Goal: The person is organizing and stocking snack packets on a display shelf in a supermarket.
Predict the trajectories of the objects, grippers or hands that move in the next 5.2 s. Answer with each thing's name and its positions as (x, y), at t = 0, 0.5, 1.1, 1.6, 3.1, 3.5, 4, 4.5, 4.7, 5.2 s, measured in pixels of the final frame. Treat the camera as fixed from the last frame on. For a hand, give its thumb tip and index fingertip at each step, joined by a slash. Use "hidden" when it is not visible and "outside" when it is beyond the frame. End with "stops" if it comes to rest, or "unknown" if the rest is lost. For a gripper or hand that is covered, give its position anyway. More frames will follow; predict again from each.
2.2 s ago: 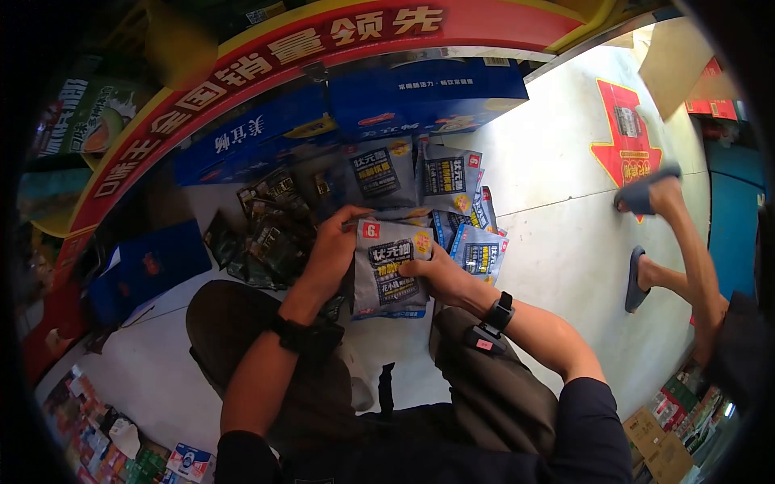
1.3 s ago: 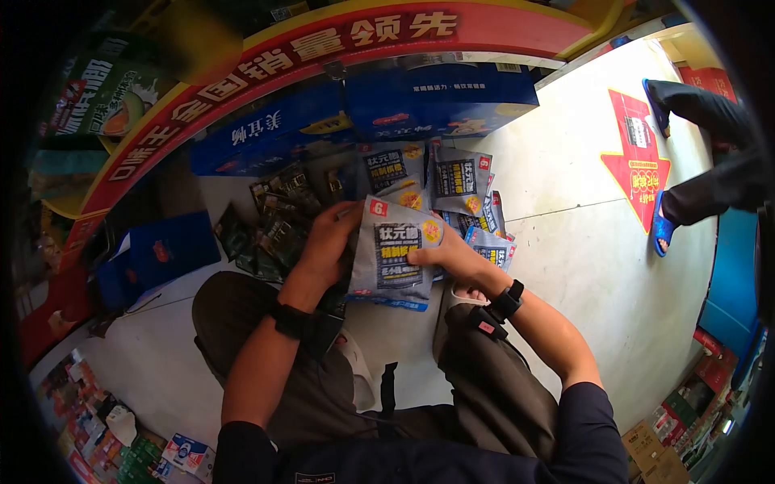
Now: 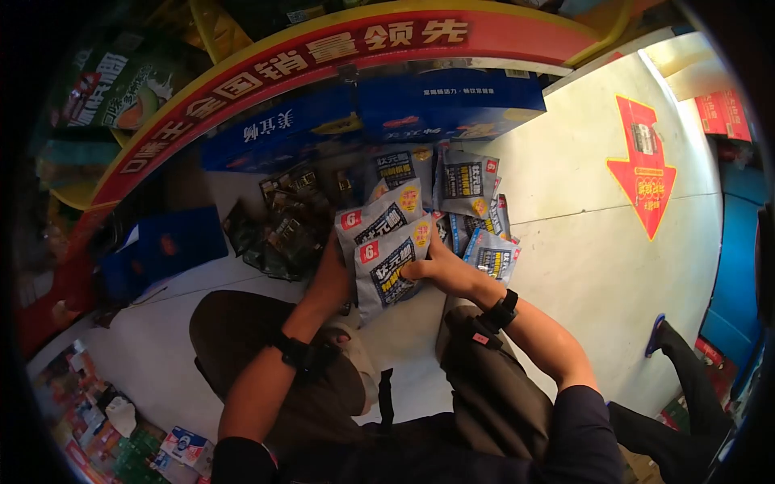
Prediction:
white and blue snack pouch: hidden outside outside outside hidden (617, 29) (422, 248) stops
bunch of grey-blue snack packets: (385, 248) (389, 220) (331, 239) (498, 44) (254, 209) (284, 217) (342, 274) (365, 266) (378, 281) (359, 272)
grey-blue snack packet: hidden hidden hidden hidden hidden hidden hidden (366, 228) (379, 179) outside
left hand: (377, 250)/(365, 222) (374, 214)/(377, 192) (307, 264)/(343, 192) (615, 80)/outside (149, 255)/(212, 169) (204, 239)/(257, 176) (320, 272)/(340, 246) (365, 245)/(371, 232) (361, 239)/(375, 235) (342, 247)/(351, 241)
right hand: (403, 269)/(415, 207) (417, 256)/(429, 180) (397, 359)/(442, 175) unknown

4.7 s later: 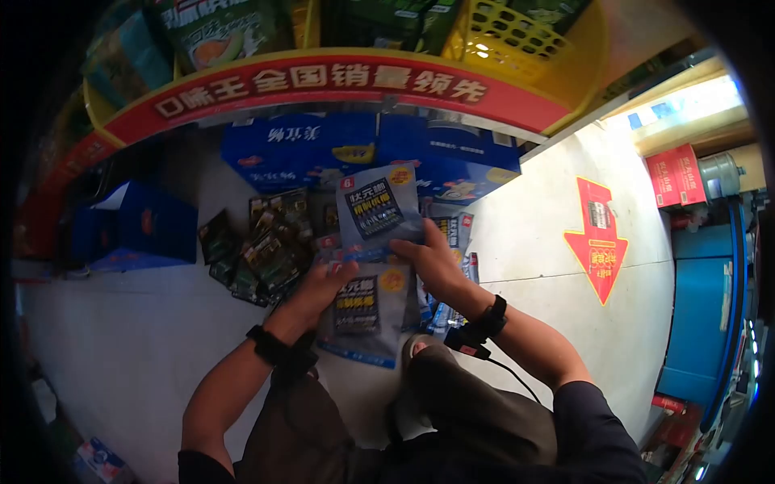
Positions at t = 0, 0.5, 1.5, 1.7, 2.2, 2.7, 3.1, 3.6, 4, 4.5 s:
bunch of grey-blue snack packets: (361, 302) (343, 291) (347, 283) (345, 281) (342, 284) (345, 283) (342, 283) (343, 282) (367, 247) (364, 233)
grey-blue snack packet: (379, 208) (564, 61) (499, 50) (504, 49) (507, 50) (507, 39) (510, 39) (502, 51) stops
left hand: (355, 255)/(363, 260) (333, 261)/(339, 262) (337, 249)/(341, 249) (335, 242)/(339, 243) (330, 247)/(335, 250) (335, 247)/(339, 250) (332, 246)/(336, 248) (333, 247)/(336, 247) (357, 203)/(359, 201) (313, 192)/(344, 199)
right hand: (394, 239)/(399, 223) (589, 112)/(586, 94) (521, 44)/(536, 38) (523, 57)/(560, 37) (517, 64)/(526, 51) (527, 53)/(537, 47) (542, 37)/(545, 39) (530, 46)/(533, 49) (397, 242)/(426, 161) (378, 243)/(399, 193)

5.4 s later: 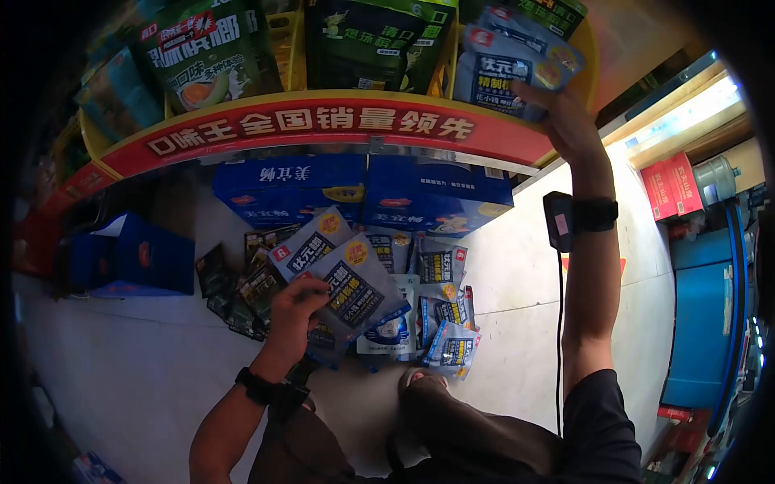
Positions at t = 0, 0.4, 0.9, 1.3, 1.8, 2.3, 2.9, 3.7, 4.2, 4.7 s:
pair of grey-blue snack packets: (518, 67) (511, 67) (507, 67) (516, 66) (505, 75) (500, 81) (494, 76) (470, 75) stops
grey-blue snack packet: hidden hidden hidden hidden hidden hidden (359, 299) (571, 146) (517, 81) (512, 81)
left hand: (323, 293)/(326, 285) (320, 295)/(322, 287) (319, 298)/(321, 291) (318, 299)/(319, 293) (316, 300)/(319, 296) (315, 299)/(318, 296) (328, 301)/(332, 296) (341, 291)/(332, 281) (341, 303)/(334, 295) (339, 302)/(333, 292)
right hand: (515, 83)/(513, 63) (520, 63)/(523, 64) (527, 51)/(517, 55) (548, 61)/(548, 55) (535, 66)/(561, 42) (521, 99)/(528, 67) (511, 102)/(539, 61) (591, 157)/(620, 132) (536, 72)/(554, 54) (537, 107)/(497, 63)

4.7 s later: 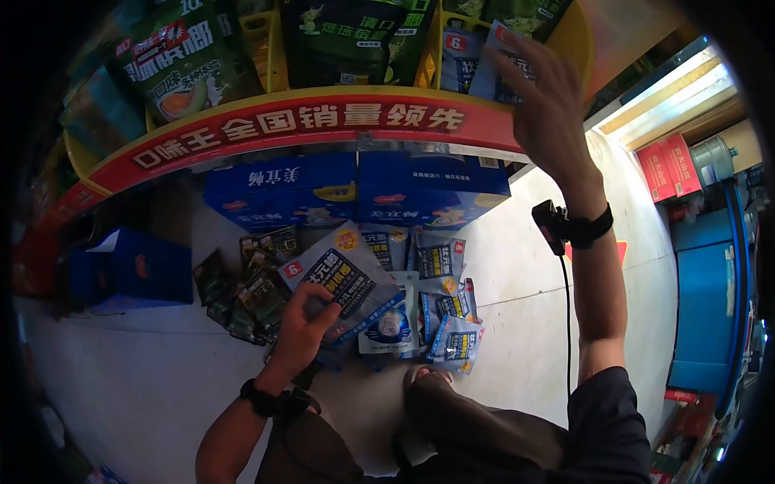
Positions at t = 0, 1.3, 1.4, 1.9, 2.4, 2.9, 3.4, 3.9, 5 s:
bunch of grey-blue snack packets: (340, 281) (352, 271) (361, 276) (557, 67) (478, 66) (492, 72) (482, 70) (486, 79) (489, 81)
grey-blue snack packet: (503, 67) (513, 80) (513, 80) hidden hidden hidden hidden hidden hidden
left hand: (336, 305)/(329, 296) (344, 306)/(337, 282) (341, 309)/(331, 276) (347, 329)/(344, 277) (341, 357)/(345, 332) (336, 353)/(340, 337) (335, 346)/(338, 333) (340, 336)/(344, 324) (360, 263)/(342, 249)
right hand: (530, 92)/(485, 49) (495, 119)/(503, 91) (470, 167)/(480, 131) (598, 86)/(610, 53) (501, 65)/(505, 43) (525, 71)/(515, 51) (492, 89)/(482, 48) (504, 85)/(489, 60) (402, 303)/(427, 278)

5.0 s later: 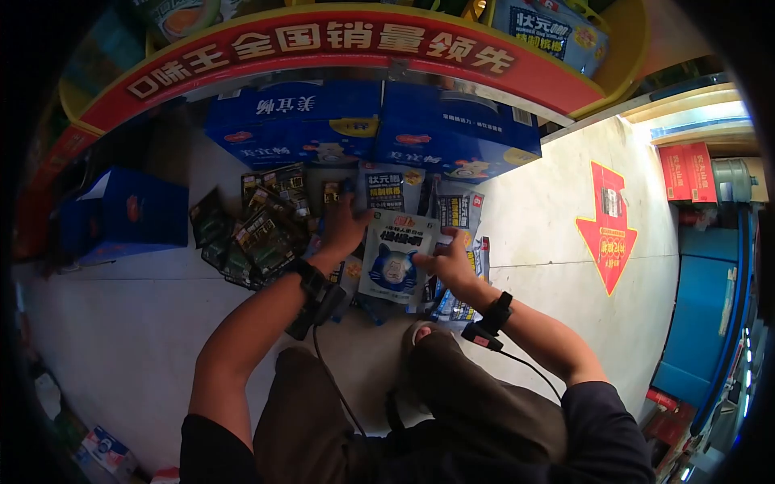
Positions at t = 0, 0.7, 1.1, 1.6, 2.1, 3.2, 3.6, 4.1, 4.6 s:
white and blue snack pouch: (397, 257) (375, 337) stops
stack of grey-blue snack packets: (387, 194) (333, 216) (342, 233) (369, 227) (358, 244) (348, 239) (334, 249) stops
grey-blue snack packet: (458, 211) (454, 213) (454, 214) (482, 172) (589, 27) outside stops
grey-blue snack packet: (462, 261) (462, 261) (462, 261) (462, 261) (462, 261) (462, 261) (467, 259) (502, 214) hidden
left hand: (372, 207)/(353, 191) (313, 223)/(313, 205) (315, 247)/(314, 217) (339, 241)/(343, 203) (327, 262)/(329, 234) (321, 255)/(318, 235) (313, 266)/(306, 253) stops
right hand: (414, 254)/(442, 230) (463, 211)/(491, 192) (478, 202)/(468, 196) (521, 166)/(507, 153) (647, 57)/(635, 38) unknown

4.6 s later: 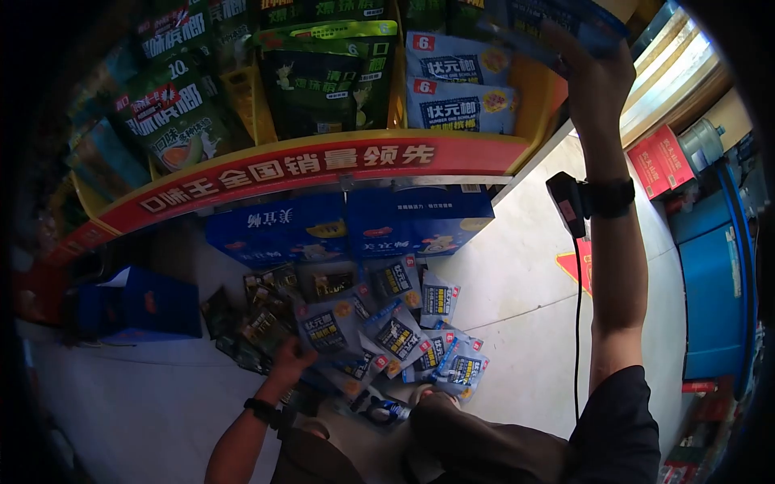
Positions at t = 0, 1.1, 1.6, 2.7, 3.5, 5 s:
grey-blue snack packet: (551, 27) (454, 13) (481, 9) (469, 8) (453, 14) hidden
right hand: (554, 27)/(563, 13) (489, 7)/(490, 0) (521, 12)/(525, 10) outside/(513, 3) (464, 11)/(474, 9) (446, 281)/(439, 274)

